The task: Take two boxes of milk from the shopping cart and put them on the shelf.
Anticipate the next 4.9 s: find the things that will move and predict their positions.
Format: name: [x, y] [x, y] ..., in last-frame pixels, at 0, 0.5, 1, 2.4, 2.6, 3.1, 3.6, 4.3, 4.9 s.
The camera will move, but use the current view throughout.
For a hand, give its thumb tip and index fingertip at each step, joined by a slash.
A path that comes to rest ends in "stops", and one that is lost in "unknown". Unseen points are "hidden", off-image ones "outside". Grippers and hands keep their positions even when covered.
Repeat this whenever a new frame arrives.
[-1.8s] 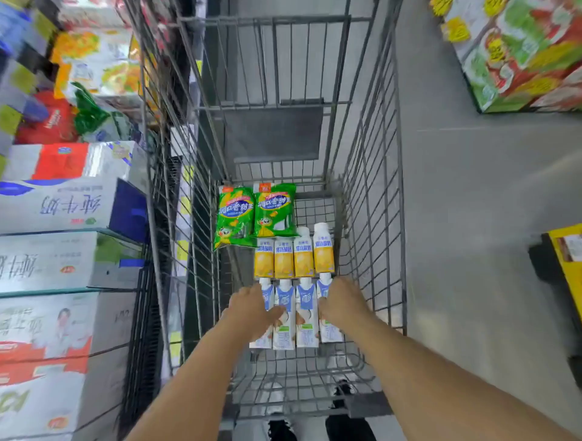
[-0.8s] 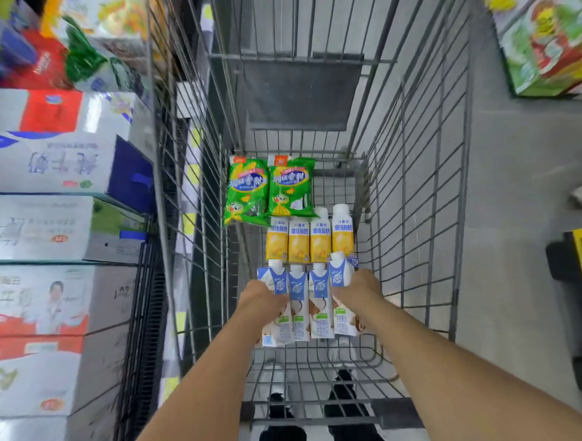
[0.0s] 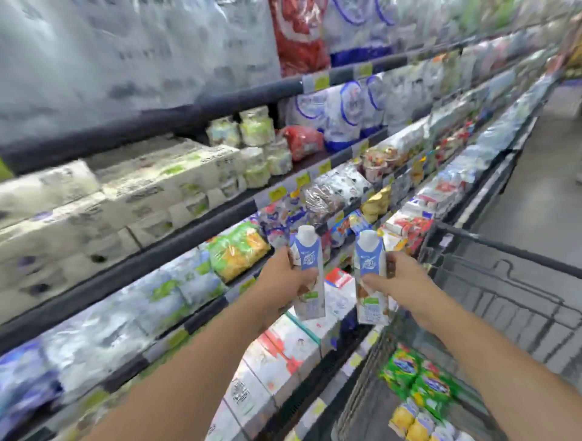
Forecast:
blue and white milk carton: [308, 275] outside hidden outside outside outside outside hidden hidden
blue and white milk carton: [371, 278] outside hidden outside outside outside outside hidden hidden
left hand: [315, 272]/[305, 262] outside unknown
right hand: [360, 275]/[367, 263] outside unknown

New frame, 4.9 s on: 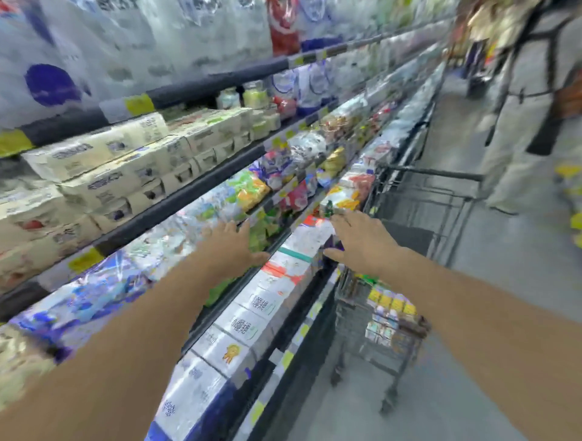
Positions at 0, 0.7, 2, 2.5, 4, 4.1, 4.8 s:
blue and white milk carton: [374, 327] [374, 327] [376, 332] [378, 307] [38, 291] outside outside
blue and white milk carton: [388, 331] [388, 331] [390, 332] [393, 304] [106, 242] [17, 282] outside
left hand: [274, 253]/[253, 220] [390, 233]/[383, 215] [382, 327]/[371, 323] [383, 302]/[377, 297] [36, 283]/outside outside outside
right hand: [328, 248]/[341, 212] [406, 235]/[420, 228] [384, 324]/[394, 330] [386, 298]/[394, 299] [86, 249]/[78, 232] [6, 287]/outside outside

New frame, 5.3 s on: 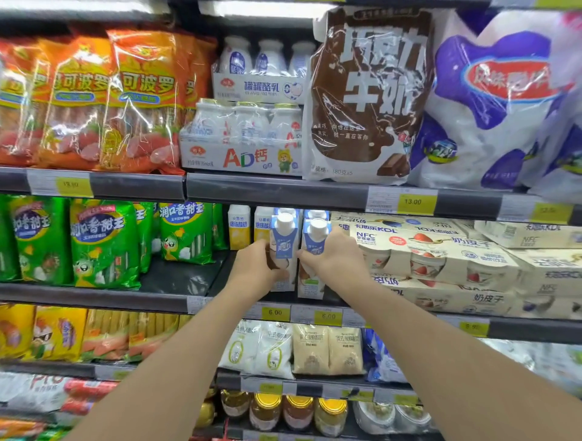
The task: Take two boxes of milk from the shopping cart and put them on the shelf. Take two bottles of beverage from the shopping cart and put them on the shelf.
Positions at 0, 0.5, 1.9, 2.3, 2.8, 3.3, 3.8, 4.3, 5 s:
left hand: [289, 276]/[279, 256] [289, 274]/[281, 255] outside outside unknown
right hand: [299, 246]/[325, 244] [304, 249]/[329, 242] outside unknown

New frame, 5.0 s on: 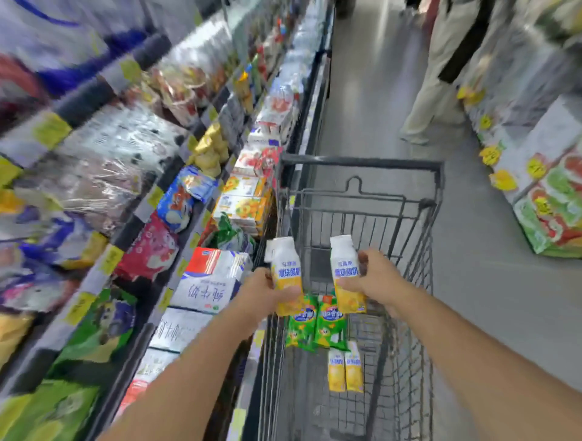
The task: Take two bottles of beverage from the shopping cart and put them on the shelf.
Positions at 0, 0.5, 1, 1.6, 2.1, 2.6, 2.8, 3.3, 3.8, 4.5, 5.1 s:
yellow and white drink bottle: [287, 276] [95, 321] hidden hidden hidden hidden hidden hidden hidden hidden hidden
yellow and white drink bottle: [347, 275] [232, 261] hidden hidden hidden hidden hidden hidden hidden hidden hidden
left hand: [295, 295]/[289, 292] [133, 353]/[91, 334] unknown
right hand: [335, 286]/[351, 263] [198, 310]/[217, 232] unknown

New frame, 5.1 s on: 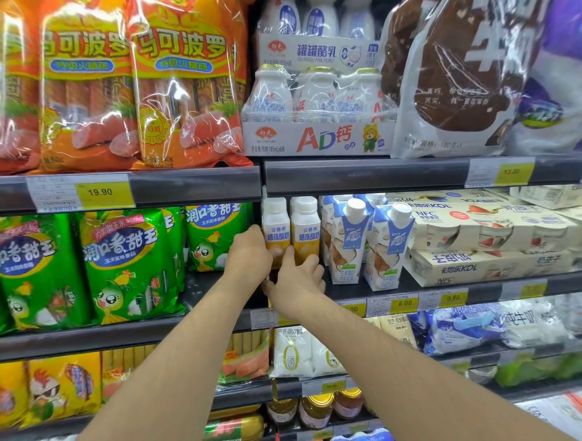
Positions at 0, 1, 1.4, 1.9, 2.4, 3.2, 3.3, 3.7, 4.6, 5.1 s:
left hand: [279, 248]/[265, 241] [283, 256]/[262, 246] [344, 280]/[321, 263] outside outside outside outside outside outside outside
right hand: [261, 278]/[294, 243] [274, 287]/[294, 259] [361, 295]/[370, 290] outside outside outside outside outside outside outside

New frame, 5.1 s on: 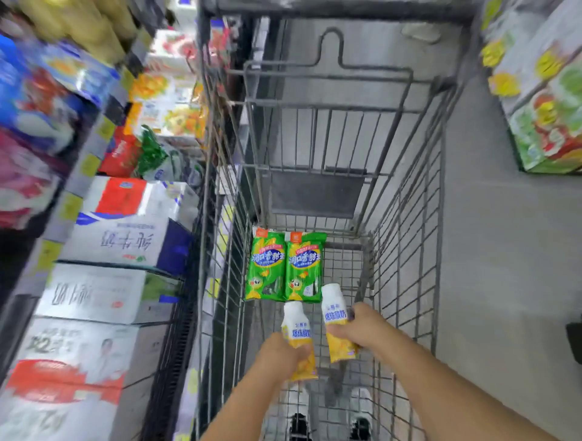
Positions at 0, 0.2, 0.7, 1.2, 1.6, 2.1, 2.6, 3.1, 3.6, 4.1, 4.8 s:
yellow and white drink bottle: [299, 341] [277, 321] hidden hidden hidden hidden hidden hidden hidden hidden hidden
yellow and white drink bottle: [338, 323] [325, 300] hidden hidden hidden hidden hidden hidden hidden hidden hidden
left hand: [309, 344]/[298, 347] [290, 330]/[285, 329] unknown
right hand: [324, 328]/[339, 323] [301, 318]/[322, 305] unknown

